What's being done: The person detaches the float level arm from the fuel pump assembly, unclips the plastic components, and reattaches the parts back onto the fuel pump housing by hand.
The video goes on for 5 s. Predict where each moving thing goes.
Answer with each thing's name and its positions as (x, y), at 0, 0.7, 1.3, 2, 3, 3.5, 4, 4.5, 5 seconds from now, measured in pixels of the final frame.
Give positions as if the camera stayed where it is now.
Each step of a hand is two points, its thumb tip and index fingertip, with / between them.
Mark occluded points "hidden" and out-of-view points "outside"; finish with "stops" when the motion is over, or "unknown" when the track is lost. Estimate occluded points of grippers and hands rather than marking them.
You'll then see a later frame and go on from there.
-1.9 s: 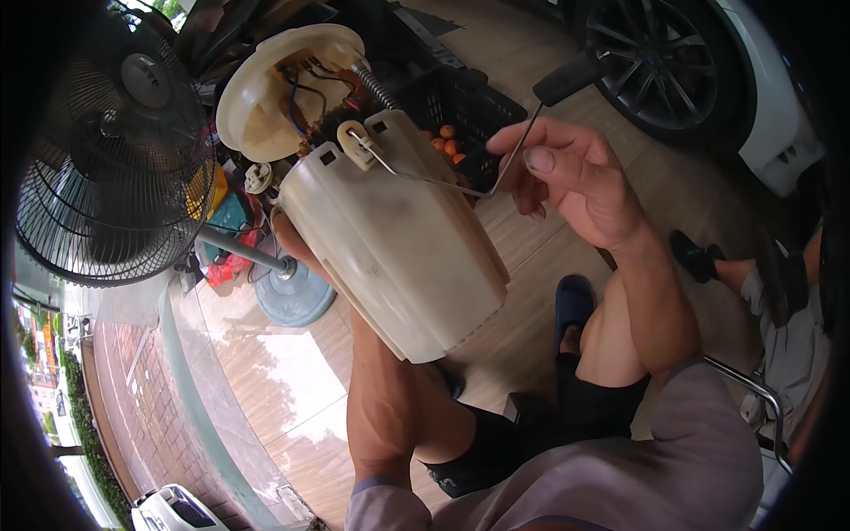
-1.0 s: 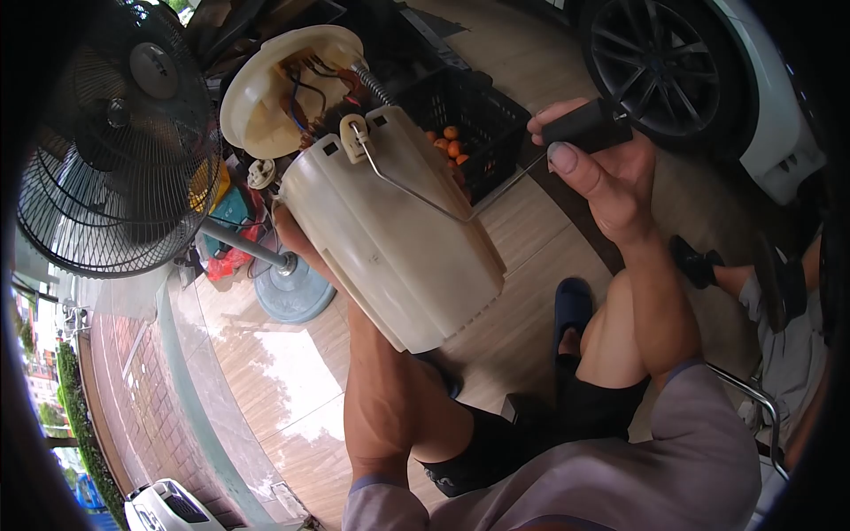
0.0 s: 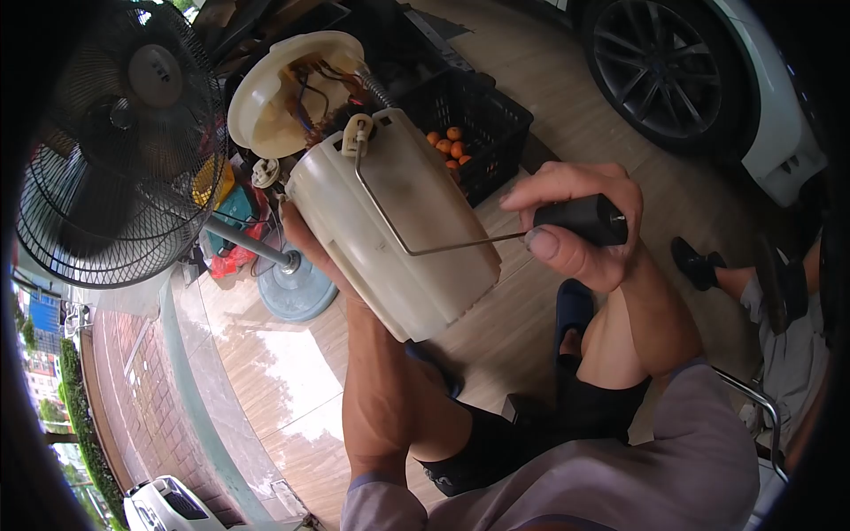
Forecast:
cream plastic fuel pump assembly: (369, 195) (372, 196) (365, 194) (373, 188) (372, 192) (371, 201) (429, 213) (439, 212) (437, 220)
metal level arm with black float: (418, 252) (459, 237) (421, 245) (445, 247) (439, 246) (491, 226) (548, 191) (544, 186) (526, 190)
left hand: (282, 217)/(346, 154) (269, 223)/(347, 138) (264, 222)/(337, 138) (271, 217)/(340, 137) (271, 221)/(330, 150) (263, 229)/(329, 149) (336, 238)/(399, 199) (375, 247)/(411, 206) (403, 256)/(424, 205)
right hand: (524, 244)/(515, 202) (535, 160)/(520, 154) (517, 210)/(507, 190) (543, 203)/(528, 187) (534, 199)/(517, 188) (525, 133)/(509, 113) (551, 90)/(527, 89) (543, 99)/(521, 102) (526, 100)/(502, 113)

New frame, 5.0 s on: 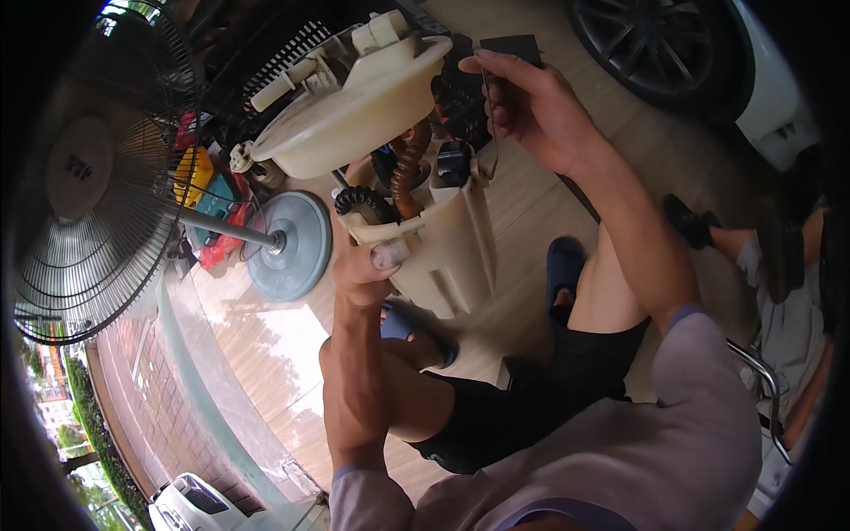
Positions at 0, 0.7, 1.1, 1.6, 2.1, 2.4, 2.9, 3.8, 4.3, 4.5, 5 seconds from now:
cream plastic fuel pump assembly: (398, 192) (350, 175) (376, 162) (398, 152) (399, 159) (392, 164) (399, 159) (399, 164) (397, 166) (394, 165) (399, 172)
metal level arm with black float: (495, 153) (466, 180) (471, 151) (470, 127) (467, 132) (487, 169) (473, 143) (479, 167) (465, 140) (461, 124) (476, 165)
left hand: (363, 236)/(386, 178) (291, 235)/(331, 194) (311, 213)/(353, 162) (352, 181)/(378, 140) (340, 178)/(373, 144) (335, 197)/(367, 164) (367, 194)/(373, 145) (387, 201)/(375, 131) (401, 208)/(383, 140) (400, 211)/(379, 142) (429, 242)/(395, 139)
right hand: (488, 57)/(464, 73) (504, 105)/(510, 118) (485, 159)/(482, 132) (478, 144)/(470, 112) (475, 144)/(467, 124) (477, 141)/(463, 111) (486, 146)/(469, 103) (484, 157)/(463, 104) (480, 160)/(461, 104) (480, 154)/(463, 104) (489, 164)/(463, 103)

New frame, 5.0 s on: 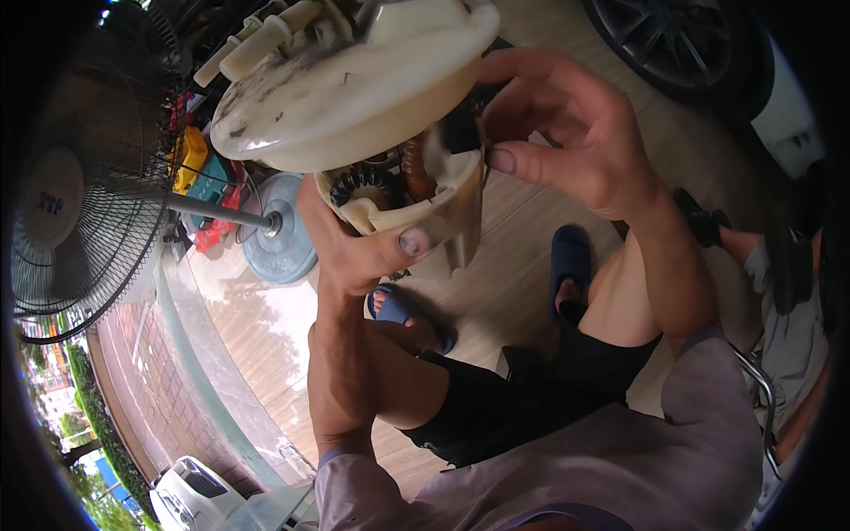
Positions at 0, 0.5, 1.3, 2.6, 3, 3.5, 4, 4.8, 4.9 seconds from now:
cream plastic fuel pump assembly: (392, 166) (393, 167) (397, 162) (410, 156) (419, 154) (429, 154) stops
metal level arm with black float: (486, 159) (488, 179) (496, 190) (498, 177) (496, 133) (515, 124) (522, 116) (497, 119) (495, 119)
left hand: (426, 255)/(390, 124) (429, 250)/(384, 126) (430, 222)/(375, 126) (415, 177)/(404, 111) (399, 171)/(430, 133) (376, 156)/(429, 134) (372, 153)/(428, 126) (332, 160)/(418, 122) (329, 160)/(415, 123)
right hand: (501, 158)/(473, 83) (500, 164)/(471, 87) (507, 138)/(472, 99) (500, 135)/(473, 71) (500, 144)/(476, 65) (512, 144)/(482, 80) (507, 139)/(490, 94) (504, 138)/(498, 102) (503, 139)/(497, 101)

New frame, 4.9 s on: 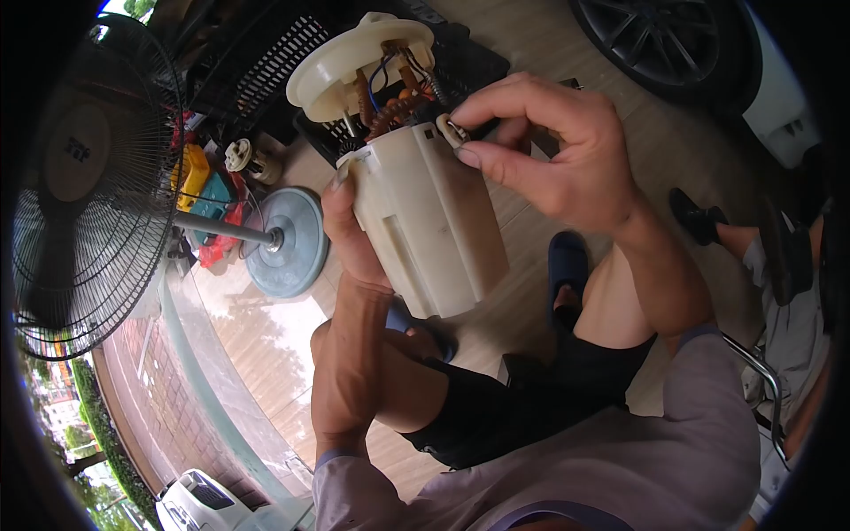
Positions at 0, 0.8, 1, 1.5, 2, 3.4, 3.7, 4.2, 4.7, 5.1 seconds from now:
metal level arm with black float: (462, 134) (463, 131) (463, 130) (467, 127) (466, 128) (459, 126) (459, 126) (474, 157) (481, 165) (485, 171)
left hand: (319, 179)/(398, 141) (316, 179)/(400, 138) (318, 178)/(400, 137) (320, 179)/(396, 134) (332, 174)/(396, 135) (337, 168)/(403, 129) (343, 166)/(407, 128) (354, 162)/(407, 130) unknown
right hand: (472, 152)/(462, 118) (473, 147)/(456, 112) (473, 146)/(456, 111) (476, 140)/(453, 108) (478, 137)/(455, 117) (473, 138)/(451, 108) (470, 135)/(448, 104) (463, 191)/(442, 125) (466, 195)/(452, 139) (462, 210)/(449, 139)

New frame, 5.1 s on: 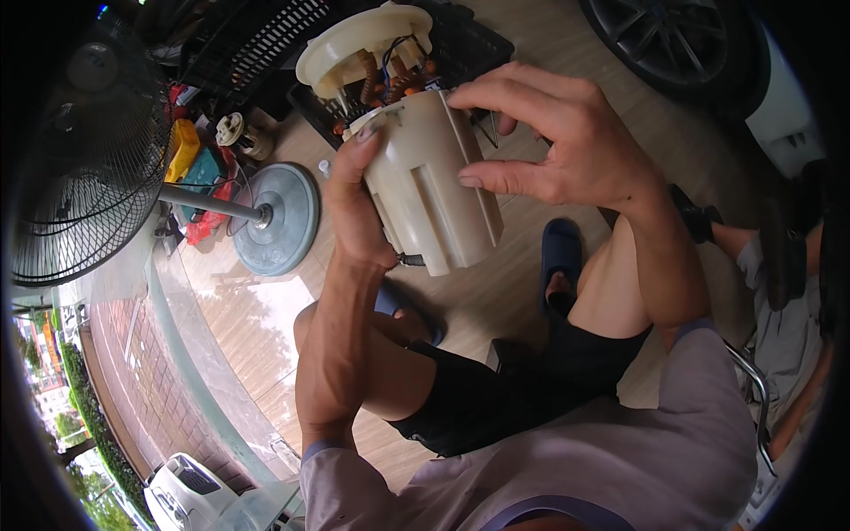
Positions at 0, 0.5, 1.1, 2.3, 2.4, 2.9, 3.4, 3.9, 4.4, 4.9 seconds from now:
cream plastic fuel pump assembly: (408, 142) (408, 145) (409, 140) (402, 144) (401, 143) (393, 136) (379, 137) (299, 175) (316, 174) (388, 138)
metal level arm with black float: (495, 143) (499, 146) (472, 101) (478, 112) (477, 111) (494, 103) (486, 91) (388, 75) (446, 114) (487, 113)
left hand: (362, 129)/(412, 106) (354, 130)/(413, 101) (355, 125)/(412, 99) (354, 137)/(411, 106) (350, 140)/(407, 107) (331, 139)/(395, 103) (298, 144)/(378, 95) (210, 213)/(273, 121) (230, 207)/(305, 130) (352, 154)/(386, 120)
right hand: (472, 181)/(462, 105) (458, 201)/(442, 67) (445, 127)/(448, 55) (487, 117)/(460, 71) (486, 116)/(456, 67) (483, 111)/(458, 63) (479, 101)/(477, 50) (451, 135)/(413, 162) (418, 272)/(367, 179) (442, 221)/(407, 146)

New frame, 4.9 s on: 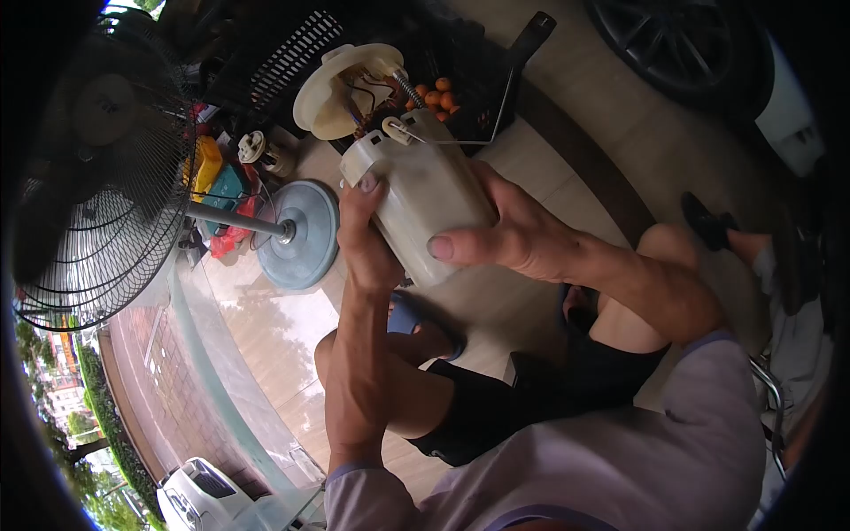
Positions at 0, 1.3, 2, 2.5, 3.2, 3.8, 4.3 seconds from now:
cream plastic fuel pump assembly: (401, 167) (426, 180) (413, 171) (408, 160) (392, 167) stops
metal level arm with black float: (491, 141) (530, 199) (518, 183) (519, 173) (501, 157) (498, 159) (489, 161)
left hand: (368, 182)/(399, 147) (453, 226)/(426, 155) (436, 206)/(423, 149) (433, 198)/(424, 136) (408, 189)/(404, 146) (418, 191)/(402, 144) (410, 188)/(411, 157)
right hand: (448, 247)/(420, 173) (473, 283)/(496, 155) (461, 266)/(480, 138) (453, 264)/(476, 127) (469, 179)/(464, 131) (481, 163)/(476, 160) (488, 170)/(474, 174)

